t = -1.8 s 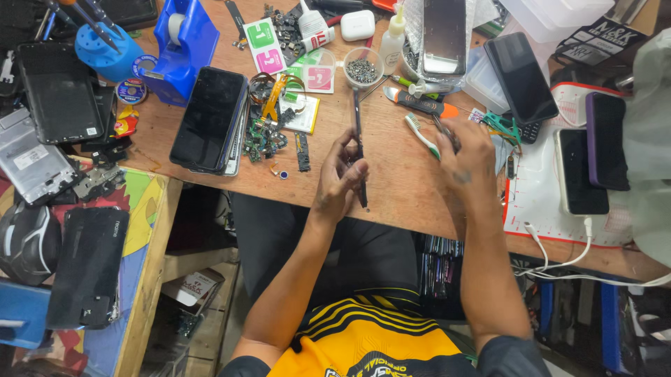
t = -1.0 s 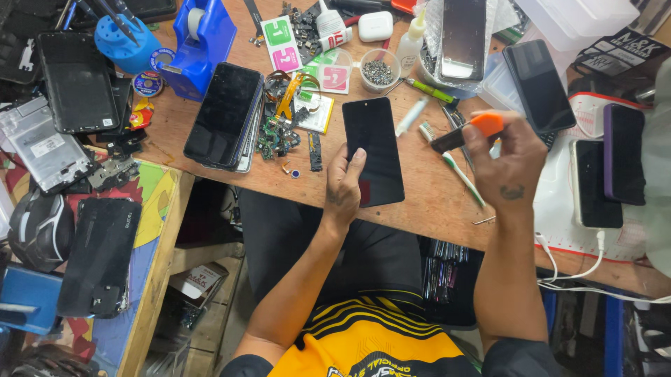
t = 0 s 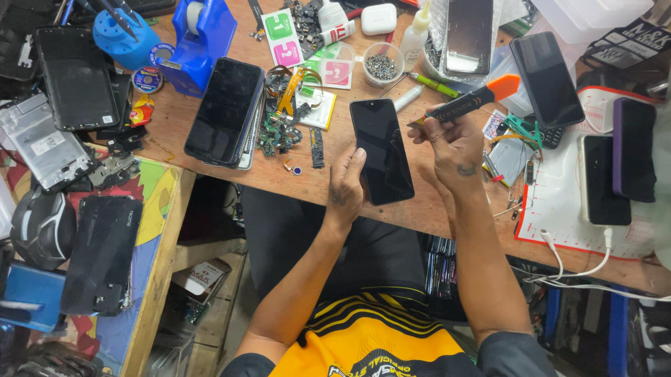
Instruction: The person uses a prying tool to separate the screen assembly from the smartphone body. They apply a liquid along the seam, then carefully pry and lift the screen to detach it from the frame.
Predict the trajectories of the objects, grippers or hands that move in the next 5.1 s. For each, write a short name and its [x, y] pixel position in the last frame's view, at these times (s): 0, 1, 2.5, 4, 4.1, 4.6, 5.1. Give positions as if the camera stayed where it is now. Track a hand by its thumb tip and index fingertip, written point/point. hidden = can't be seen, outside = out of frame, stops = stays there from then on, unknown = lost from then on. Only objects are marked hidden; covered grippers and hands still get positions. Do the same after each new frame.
black smartphone: [382, 152] [399, 169] [401, 174] [393, 180] [392, 180] stops
orange and black prying tool: [468, 102] [484, 99] [474, 79] [464, 102] [463, 102] [449, 111] [453, 90]
left hand: [362, 146]/[373, 156] [378, 160]/[381, 176] [386, 162]/[381, 182] [379, 143]/[387, 144] [378, 145]/[387, 140] [375, 144]/[384, 138] [381, 149]/[385, 146]
right hand: [427, 120]/[427, 112] [430, 124]/[444, 107] [427, 125]/[443, 114] [421, 133]/[429, 121] [420, 132]/[428, 120] [415, 132]/[424, 128] [413, 133]/[421, 123]

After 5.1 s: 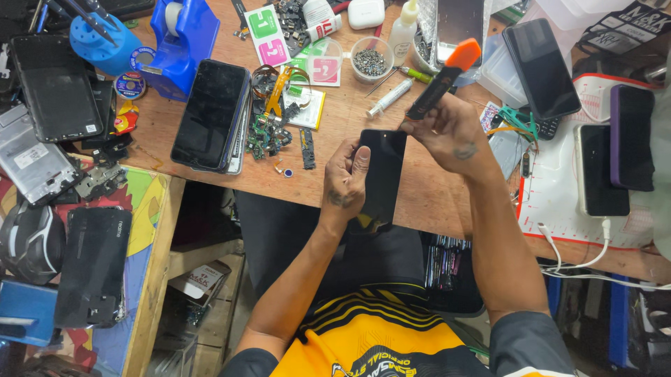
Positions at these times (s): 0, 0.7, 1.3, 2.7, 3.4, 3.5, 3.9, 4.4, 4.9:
black smartphone: [379, 180] [380, 183] [380, 183] [376, 183] [375, 187] [373, 187] [366, 185] [361, 178] [361, 176]
orange and black prying tool: [441, 82] [437, 77] [436, 78] [422, 79] [375, 79] [368, 79] [353, 81] [336, 71] [334, 71]
needle-tip squeeze bottle: [403, 32] [403, 32] [403, 32] [403, 32] [403, 32] [403, 32] [403, 32] [397, 27] [425, 125]
left hand: [369, 146]/[374, 142] [369, 147]/[377, 149] [368, 147]/[377, 150] [365, 144]/[372, 150] [373, 131]/[375, 130] [369, 123]/[374, 126] [358, 119]/[361, 120] [346, 114]/[350, 115] [346, 109]/[349, 114]
right hand: [402, 128]/[410, 117] [407, 132]/[410, 113] [406, 133]/[408, 111] [403, 133]/[400, 99] [382, 131]/[382, 95] [378, 130]/[376, 98] [384, 105]/[386, 73] [383, 37]/[399, 11] [412, 137]/[422, 104]

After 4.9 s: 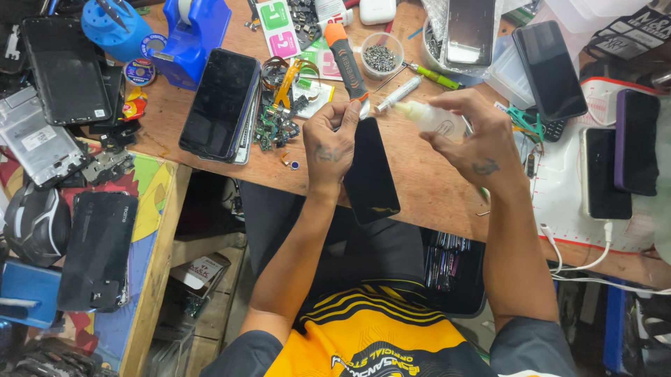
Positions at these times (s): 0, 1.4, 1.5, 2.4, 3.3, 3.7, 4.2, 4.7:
needle-tip squeeze bottle: [436, 120] [435, 111] [435, 111] [441, 116] [444, 147] [448, 163] [453, 139] [434, 115]
right hand: [423, 132]/[435, 99] [431, 124]/[431, 98] [431, 124]/[431, 98] [439, 129]/[436, 105] [441, 160]/[440, 135] [444, 176]/[441, 151] [446, 154]/[452, 127] [431, 130]/[433, 107]

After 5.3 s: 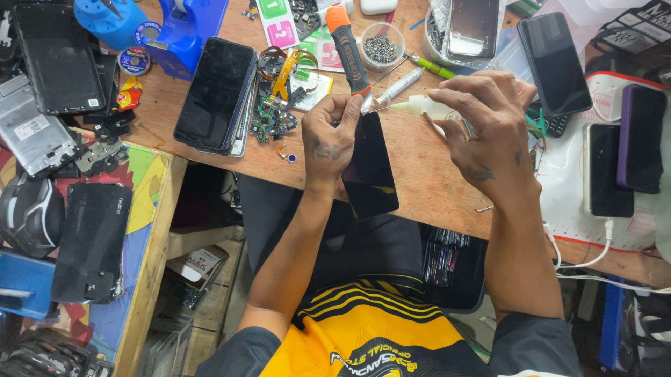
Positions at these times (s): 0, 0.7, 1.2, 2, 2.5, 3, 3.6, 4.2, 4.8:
black smartphone: [368, 165] [368, 166] [369, 166] [377, 166] [383, 137] [397, 126] [392, 142] [389, 148] [389, 147]
orange and black prying tool: [348, 52] [348, 53] [355, 52] [392, 51] [472, 50] [517, 63] [510, 98] [498, 100] [490, 98]
needle-tip squeeze bottle: [436, 107] [436, 106] [454, 86] [472, 90] stops
left hand: [360, 96]/[360, 102] [361, 98]/[361, 103] [364, 97]/[365, 102] [389, 103]/[393, 102] [405, 84]/[404, 67] [433, 143]/[382, 74] [418, 162]/[386, 89] [410, 171]/[385, 98] [410, 170]/[386, 94]
right hand: [438, 122]/[435, 100] [437, 119]/[437, 94] [441, 92]/[463, 69] [400, 75]/[395, 61] [425, 85]/[450, 80] [451, 85]/[482, 75] [458, 118]/[470, 102] [450, 120]/[460, 108] [454, 119]/[455, 103]

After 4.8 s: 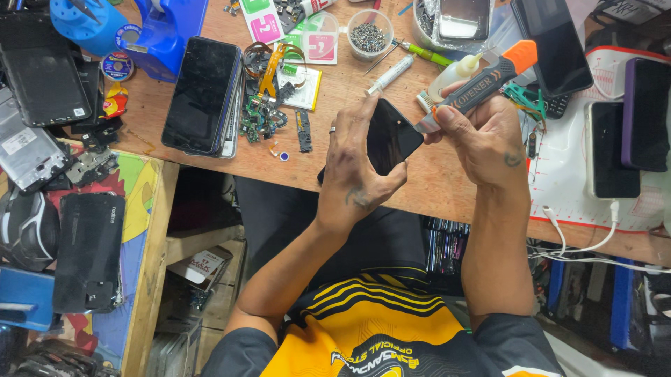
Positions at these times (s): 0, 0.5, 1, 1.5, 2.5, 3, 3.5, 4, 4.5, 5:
black smartphone: [379, 141] [382, 138] [379, 121] [373, 123] [372, 128] [369, 129] [365, 130] stops
orange and black prying tool: [481, 85] [482, 83] [485, 64] [476, 61] [471, 72] [472, 75] [479, 86] [452, 101] [482, 141] [485, 125]
left hand: [402, 164]/[371, 87] [408, 164]/[408, 105] [403, 149]/[400, 103] [400, 148]/[400, 104] [402, 149]/[388, 112] [402, 150]/[392, 110] [396, 148]/[387, 112] [390, 151]/[381, 113] [391, 146]/[381, 113] [389, 146]/[377, 120]
right hand: [444, 109]/[445, 92] [446, 104]/[448, 88] [432, 92]/[441, 72] [418, 96]/[431, 73] [422, 104]/[427, 86] [418, 107]/[424, 88] [418, 115]/[430, 94] [408, 126]/[411, 109] [413, 141]/[432, 123] [413, 139]/[429, 120]

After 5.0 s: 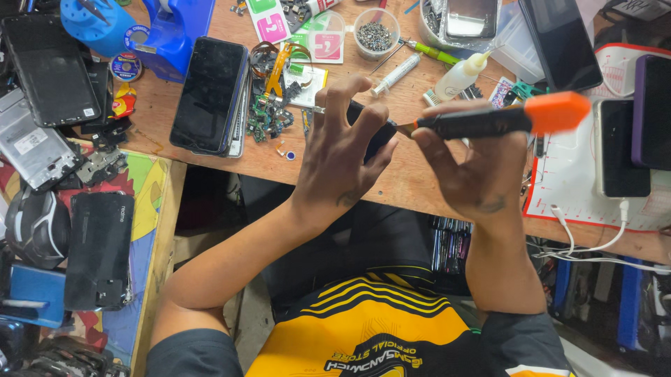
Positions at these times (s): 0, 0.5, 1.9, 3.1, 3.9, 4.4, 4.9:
black smartphone: [367, 130] [367, 132] [361, 134] [361, 150] [355, 151] [355, 155] [355, 159]
orange and black prying tool: [493, 121] [485, 90] [423, 177] [450, 216] [422, 232] [460, 206] [474, 224]
left hand: [395, 144]/[383, 117] [394, 149]/[385, 121] [387, 148]/[379, 123] [387, 162]/[378, 146] [383, 159]/[376, 143] [386, 163]/[372, 148] [388, 165]/[373, 155]
right hand: [420, 137]/[436, 117] [419, 123]/[426, 107] [397, 160]/[399, 139] [398, 180]/[409, 163] [390, 190]/[386, 171] [399, 179]/[407, 162] [408, 191]/[418, 172]

